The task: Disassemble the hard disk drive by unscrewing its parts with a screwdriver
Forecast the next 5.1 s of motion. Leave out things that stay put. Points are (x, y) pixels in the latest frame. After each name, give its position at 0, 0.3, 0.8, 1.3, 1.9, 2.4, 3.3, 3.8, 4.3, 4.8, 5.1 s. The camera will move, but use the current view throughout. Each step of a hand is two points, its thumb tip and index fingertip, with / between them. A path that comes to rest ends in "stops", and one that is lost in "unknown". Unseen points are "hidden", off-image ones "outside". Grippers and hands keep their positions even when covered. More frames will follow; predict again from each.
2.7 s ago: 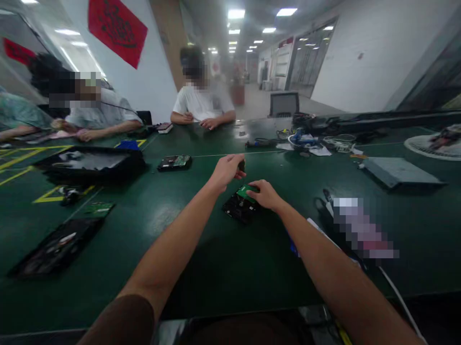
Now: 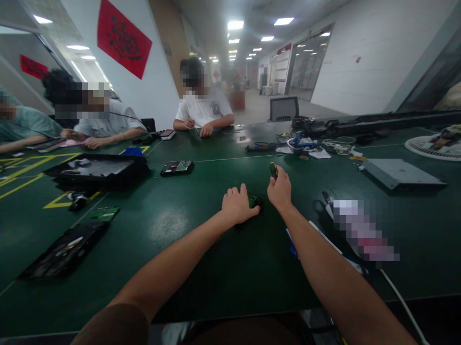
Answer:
black hard disk drive: (249, 207) (212, 212) (156, 233) (163, 228) (221, 218) stops
green circuit board: (253, 200) (218, 204) (161, 217) (166, 220) (224, 211) (223, 212) stops
yellow and black screwdriver: (274, 172) (270, 176) (246, 192) (245, 187) (234, 187) (229, 193) (236, 186) (231, 187) (229, 195) (226, 202) (227, 205)
left hand: (260, 206)/(243, 183) (225, 214)/(212, 192) (170, 221)/(149, 206) (173, 232)/(165, 204) (226, 230)/(225, 201) (223, 229)/(225, 208) stops
right hand: (273, 178)/(276, 165) (269, 181)/(270, 170) (243, 195)/(241, 188) (248, 190)/(248, 187) (231, 196)/(232, 193) (228, 199)/(227, 197) (234, 191)/(235, 190) (229, 192)/(231, 190) (227, 198)/(228, 196) (231, 201)/(228, 201) (233, 204)/(231, 205)

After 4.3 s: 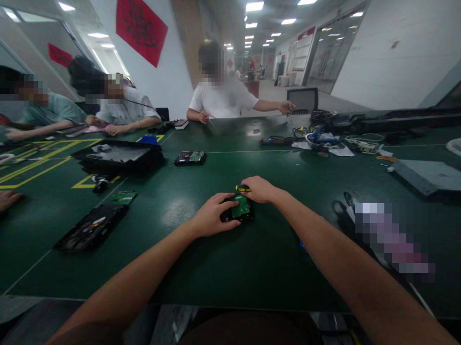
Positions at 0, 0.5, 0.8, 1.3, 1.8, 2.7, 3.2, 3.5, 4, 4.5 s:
black hard disk drive: (234, 212) (234, 213) (233, 213) (234, 212) (199, 212) (154, 227) stops
green circuit board: (241, 205) (241, 207) (240, 207) (240, 205) (203, 203) (160, 211) stops
yellow and black screwdriver: (244, 189) (241, 195) (241, 199) (245, 189) (256, 185) (257, 186) (257, 186) (257, 187) (257, 186) (269, 182)
black hard disk drive: (92, 227) (92, 227) (92, 227) (92, 227) (92, 227) hidden hidden (153, 197) (189, 186) (230, 192)
green circuit board: (124, 197) (124, 197) (124, 197) (124, 197) (124, 197) hidden hidden (176, 178) (209, 175) (253, 180)
left hand: (238, 224)/(241, 203) (238, 223)/(241, 204) (238, 224)/(241, 204) (238, 224)/(241, 201) (208, 218)/(201, 193) unknown
right hand: (242, 192)/(243, 190) (246, 195)/(243, 195) (248, 199)/(246, 200) (248, 192)/(246, 191) (256, 186)/(258, 185) (256, 188)/(258, 186) (257, 188)/(258, 186) (257, 188)/(258, 186) (258, 188)/(259, 185) (267, 181)/(269, 179)

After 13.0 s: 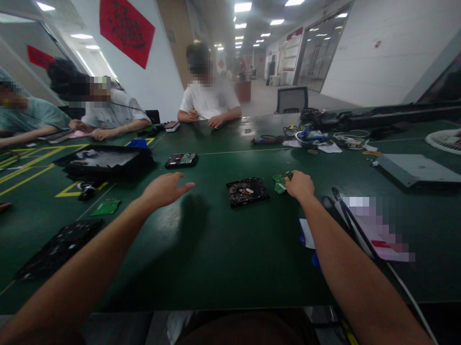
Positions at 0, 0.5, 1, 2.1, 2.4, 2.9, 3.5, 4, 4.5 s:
yellow and black screwdriver: (290, 175) (285, 178) (289, 183) (288, 171) (283, 173) (269, 178) (265, 180) stops
black hard disk drive: (248, 192) (249, 189) (243, 188) (246, 186) (245, 187) (241, 185) stops
green circuit board: (280, 183) (277, 186) (282, 194) (274, 177) (265, 178) (251, 184) stops
left hand: (194, 184)/(183, 176) (253, 203)/(241, 178) (246, 200)/(238, 176) (245, 200)/(238, 174) (244, 198)/(235, 173) (233, 183)/(235, 180) (251, 204)/(249, 190) stops
right hand: (286, 178)/(289, 178) (282, 181)/(286, 179) (283, 191)/(285, 188) (277, 175)/(280, 173) (270, 176)/(271, 174) (258, 182)/(258, 177) (256, 184)/(259, 181) stops

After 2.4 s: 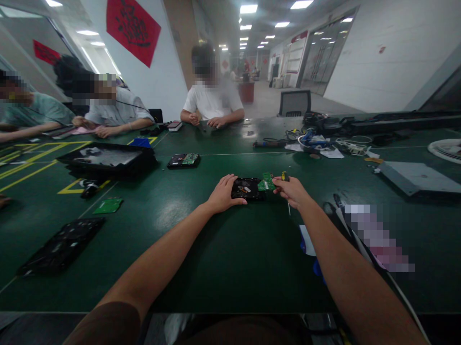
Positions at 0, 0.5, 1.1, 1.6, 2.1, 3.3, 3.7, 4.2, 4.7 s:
yellow and black screwdriver: (285, 178) (271, 183) (268, 185) (267, 186) (266, 187) (281, 184) hidden hidden hidden
green circuit board: (267, 183) (253, 188) (254, 188) (254, 190) (256, 188) (254, 186) (250, 190) stops
left hand: (246, 202)/(238, 176) (236, 186)/(238, 184) (253, 208)/(251, 194) (252, 208)/(252, 194) (252, 208)/(251, 194) (256, 199)/(259, 188) (331, 225)/(336, 214) (376, 242)/(365, 212) (313, 231)/(313, 219)
right hand: (273, 180)/(274, 179) (260, 187)/(260, 181) (259, 188)/(261, 185) (260, 189)/(261, 185) (261, 189)/(263, 187) (280, 183)/(277, 178) (274, 183)/(274, 178) (272, 184)/(273, 179) (266, 185)/(265, 182)

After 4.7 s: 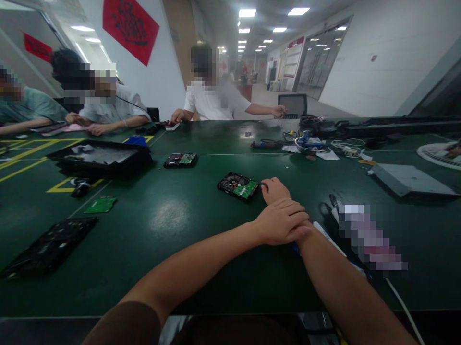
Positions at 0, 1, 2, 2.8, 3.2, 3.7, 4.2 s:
left hand: (310, 230)/(309, 219) (249, 202)/(250, 193) (250, 202)/(247, 192) (249, 202)/(247, 192) (249, 201)/(247, 192) (289, 218)/(288, 215) (287, 216)/(283, 209)
right hand: (263, 185)/(262, 182) (267, 185)/(265, 185) (270, 187)/(269, 187) (268, 186)/(266, 186) (265, 187)/(264, 188) (273, 181)/(273, 182) (274, 185)/(274, 184)

